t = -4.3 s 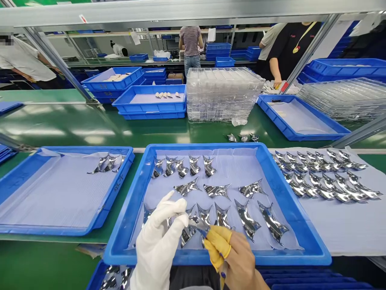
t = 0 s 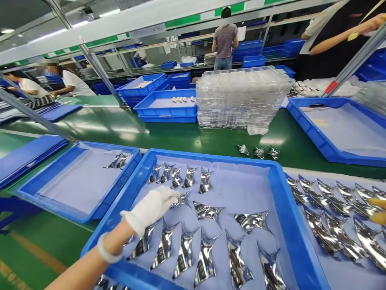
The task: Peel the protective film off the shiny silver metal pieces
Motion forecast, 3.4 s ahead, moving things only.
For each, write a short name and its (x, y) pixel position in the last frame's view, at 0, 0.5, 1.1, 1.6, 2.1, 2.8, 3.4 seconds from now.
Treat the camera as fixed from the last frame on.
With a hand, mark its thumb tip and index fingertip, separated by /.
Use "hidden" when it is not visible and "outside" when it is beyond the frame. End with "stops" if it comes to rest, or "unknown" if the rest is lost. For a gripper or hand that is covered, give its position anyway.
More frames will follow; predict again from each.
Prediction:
shiny silver metal piece: (179, 200) (178, 204) (164, 241) (153, 240) (154, 237) (157, 238) (160, 245)
small blue-handled blade tool: hidden hidden (144, 272) (100, 286) (106, 278) (114, 276) outside
left hand: (179, 192)/(177, 192) (169, 208)/(177, 207) (114, 227)/(134, 214) (94, 233)/(105, 232) (92, 235)/(105, 231) (104, 236)/(104, 225) (99, 238)/(98, 229)

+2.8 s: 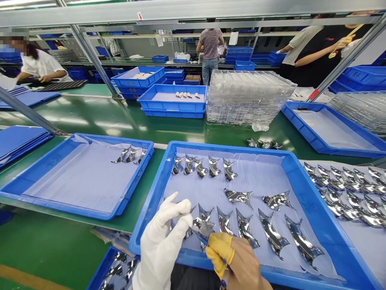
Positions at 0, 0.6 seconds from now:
shiny silver metal piece: (193, 226) (199, 231)
small blue-handled blade tool: (215, 246) (238, 255)
left hand: (184, 217)/(185, 206) (194, 215)/(193, 207)
right hand: (216, 246)/(205, 244) (217, 237)/(216, 256)

